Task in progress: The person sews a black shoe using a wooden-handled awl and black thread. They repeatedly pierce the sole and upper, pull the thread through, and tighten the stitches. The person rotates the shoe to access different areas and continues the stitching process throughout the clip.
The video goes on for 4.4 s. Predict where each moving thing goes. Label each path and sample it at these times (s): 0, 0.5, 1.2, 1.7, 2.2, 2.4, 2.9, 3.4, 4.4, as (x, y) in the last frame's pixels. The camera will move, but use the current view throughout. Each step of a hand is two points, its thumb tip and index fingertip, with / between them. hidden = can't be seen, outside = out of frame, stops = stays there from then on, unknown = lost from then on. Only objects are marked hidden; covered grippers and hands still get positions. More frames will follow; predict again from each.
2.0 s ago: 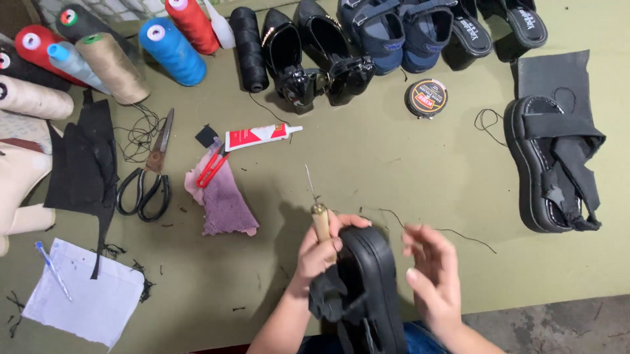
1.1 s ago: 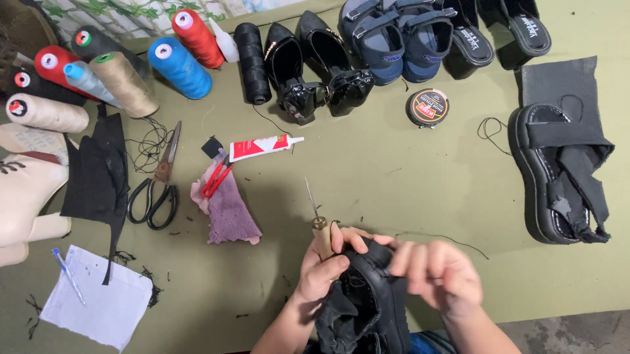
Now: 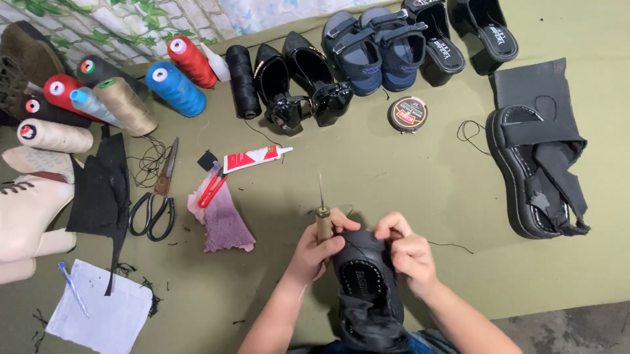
black platform sandal: (367, 293) (360, 290) (358, 296) (353, 297) (352, 300) (352, 302) (334, 304) (342, 309) (325, 302)
wooden-handled awl: (323, 216) (287, 255) (284, 264) (274, 263) (272, 275) (271, 275) (254, 267) (252, 274) (242, 270)
long black thread: (438, 244) (433, 244) (377, 224) (374, 230) (320, 240) (387, 228) (387, 237) (387, 237) (377, 241)
left hand: (341, 240)/(355, 229) (323, 268)/(323, 273) (322, 283)/(314, 289) (306, 285)/(303, 293) (306, 294)/(302, 301) (308, 293)/(302, 302) (286, 293)/(284, 295) (285, 301)/(282, 303) (272, 291)/(274, 296)
right hand: (395, 258)/(402, 270) (394, 229)/(394, 258) (414, 248)/(403, 281) (391, 248)/(397, 283) (391, 252)/(374, 276) (369, 258)/(347, 276) (383, 309)/(364, 327) (414, 255)/(390, 267) (374, 312)/(355, 323)

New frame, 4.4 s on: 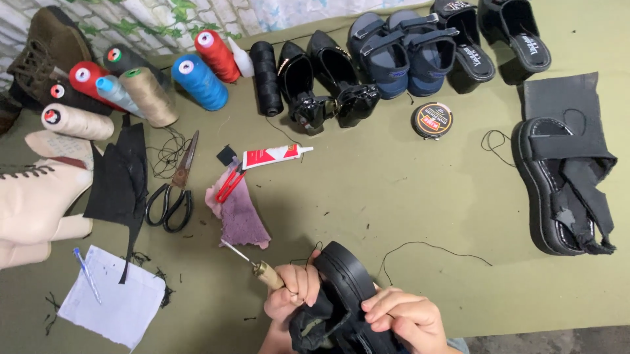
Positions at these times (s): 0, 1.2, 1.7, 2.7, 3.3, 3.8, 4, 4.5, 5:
black platform sandal: (343, 307) (357, 290) (366, 274) (368, 289) (362, 275) (361, 263) stops
wooden-handled awl: (262, 269) (269, 243) (147, 314) (226, 304) (318, 268) (326, 266) (327, 269) (326, 271) (306, 238)
long black thread: (396, 248) (378, 231) (377, 227) (387, 207) stops
left hand: (291, 292)/(292, 297) (286, 251)/(286, 260) (189, 308)/(190, 295) (231, 321)/(234, 273) (318, 284)/(314, 255) (324, 282)/(319, 255) (324, 286)/(318, 258) (324, 286)/(316, 259) (315, 246)/(308, 249)
right hand: (398, 322)/(375, 330) outside/(628, 261) (462, 238)/(458, 224) (396, 287)/(349, 267) (402, 284)/(349, 262) (392, 271)/(350, 261) (389, 269)/(349, 261) (386, 267)/(350, 262) (395, 274)/(351, 264)

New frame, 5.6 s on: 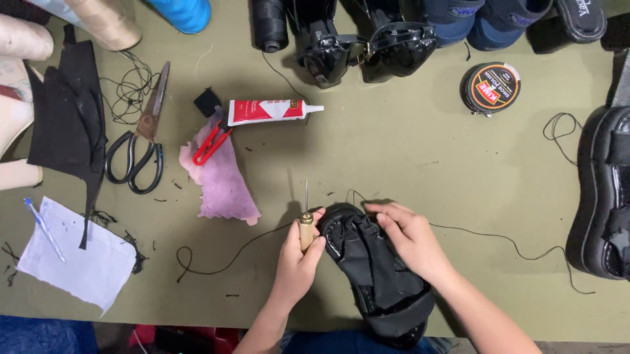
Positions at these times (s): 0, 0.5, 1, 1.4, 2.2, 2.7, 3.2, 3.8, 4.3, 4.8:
black platform sandal: (376, 273) (371, 304) outside outside (326, 290) (324, 283) (333, 287) (331, 291) (330, 300) (323, 293)
wooden-handled awl: (306, 223) (302, 265) (271, 314) (269, 320) (217, 255) (213, 244) (230, 262) (209, 289) (203, 313) (187, 305)
left hand: (321, 238)/(321, 228) (331, 279)/(319, 275) (314, 351)/(293, 328) outside/(291, 335) (280, 279)/(269, 262) (278, 265)/(265, 255) (291, 276)/(279, 271) (263, 280)/(256, 283) (259, 301)/(252, 303) (245, 288)/(237, 295)
right hand: (380, 216)/(365, 208) (359, 282)/(381, 220) outside/(347, 293) outside (345, 330)/(376, 296) (340, 328)/(371, 297) (361, 327)/(385, 298) outside/(361, 321) outside/(358, 322) outside/(338, 302)

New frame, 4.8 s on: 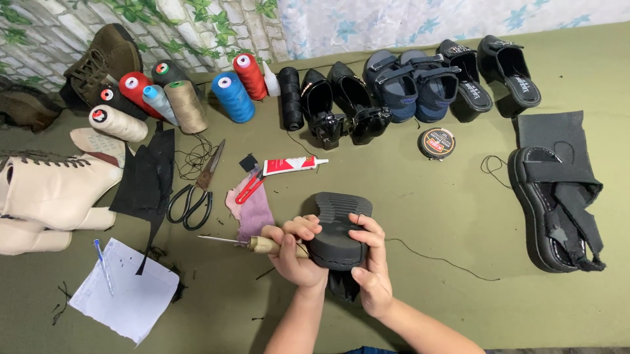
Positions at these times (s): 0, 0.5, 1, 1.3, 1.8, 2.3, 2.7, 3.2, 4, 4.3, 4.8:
black platform sandal: (341, 239) (342, 240) (343, 238) (346, 239) (358, 228) (348, 225) (354, 218) (353, 223) (353, 223) (359, 230) (377, 276)
wooden-handled awl: (257, 245) (263, 249) (268, 254) (271, 258) (303, 239) (280, 250) (258, 280) (249, 273) (195, 300) (131, 328) (293, 238)
long black thread: (411, 251) (411, 251) (411, 251) (411, 251) (411, 251) (411, 251) (266, 276) (383, 281) (259, 281) (265, 303) (404, 217)
left hand: (293, 234)/(286, 241) (298, 238)/(292, 247) (303, 241)/(296, 249) (308, 245)/(301, 253) (337, 239)/(330, 240) (305, 255)/(300, 235) (279, 288)/(284, 286) (269, 279)/(270, 263) (218, 285)/(211, 282) (164, 317)/(156, 306) (309, 243)/(311, 238)
right hand: (359, 268)/(351, 236) (361, 270)/(357, 239) (364, 265)/(359, 239) (368, 267)/(361, 241) (372, 267)/(384, 225) (380, 249)/(396, 221) (418, 213)/(405, 213) (408, 229)/(404, 221) (415, 224)/(410, 215) (416, 223)/(409, 208) (393, 228)/(391, 219)

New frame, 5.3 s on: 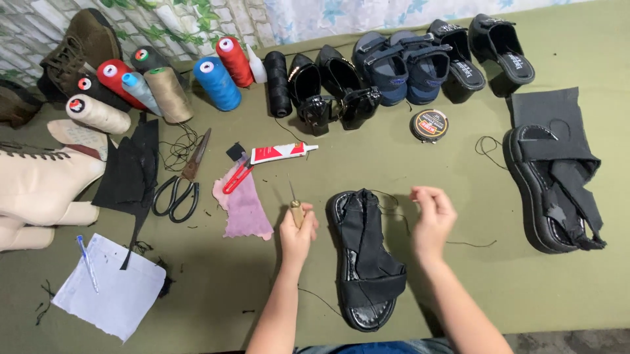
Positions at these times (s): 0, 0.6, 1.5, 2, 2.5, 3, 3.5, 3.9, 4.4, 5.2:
black platform sandal: (365, 260) (366, 258) (367, 256) (366, 259) (356, 276) (358, 274) (351, 271) (347, 268) (345, 269) (341, 267)
wooden-handled awl: (296, 209) (347, 235) (214, 228) (230, 215) (262, 209) (304, 236) (328, 239) (333, 226) (334, 221) (342, 222)
long black thread: (394, 197) (380, 194) (301, 203) (304, 200) (368, 216) stops
left hand: (311, 214)/(311, 212) (364, 253)/(345, 241) (229, 230)/(219, 223) (254, 221)/(244, 200) (266, 229)/(266, 206) (306, 245)/(301, 234) (322, 252)/(322, 228) (324, 227)/(327, 212) (327, 222)/(334, 211) (338, 226)/(341, 212)
right hand: (422, 191)/(413, 192) (397, 190)/(386, 193) (378, 199)/(377, 183) (373, 239)/(355, 231) (363, 286)/(350, 265) (361, 281)/(354, 266) (356, 279)/(355, 263) (356, 272)/(353, 262) stops

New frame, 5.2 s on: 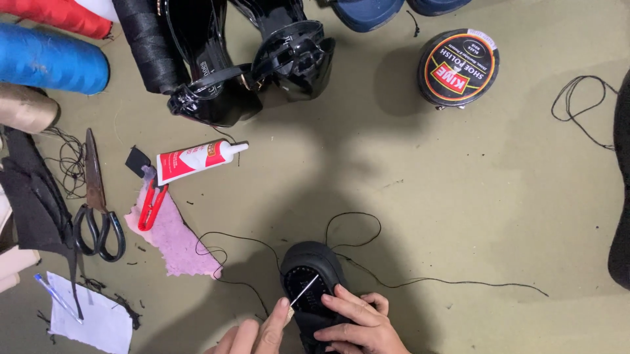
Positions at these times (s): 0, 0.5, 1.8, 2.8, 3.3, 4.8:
black platform sandal: (317, 303) (318, 301) (318, 303) (320, 303) (321, 332) outside
wooden-handled awl: (288, 311) (291, 307) (298, 302) (307, 294) (295, 308) outside
long black thread: (345, 246) (345, 246) (345, 246) (345, 246) (345, 246) outside
left hand: (284, 311)/(283, 296) (276, 310)/(286, 292) (290, 305)/(293, 286) (297, 301)/(302, 278) (284, 329)/(286, 301) outside
right hand: (326, 343)/(318, 336) (327, 342)/(319, 337) (328, 340)/(321, 340) (331, 340)/(322, 342) (364, 349)/(352, 349) outside

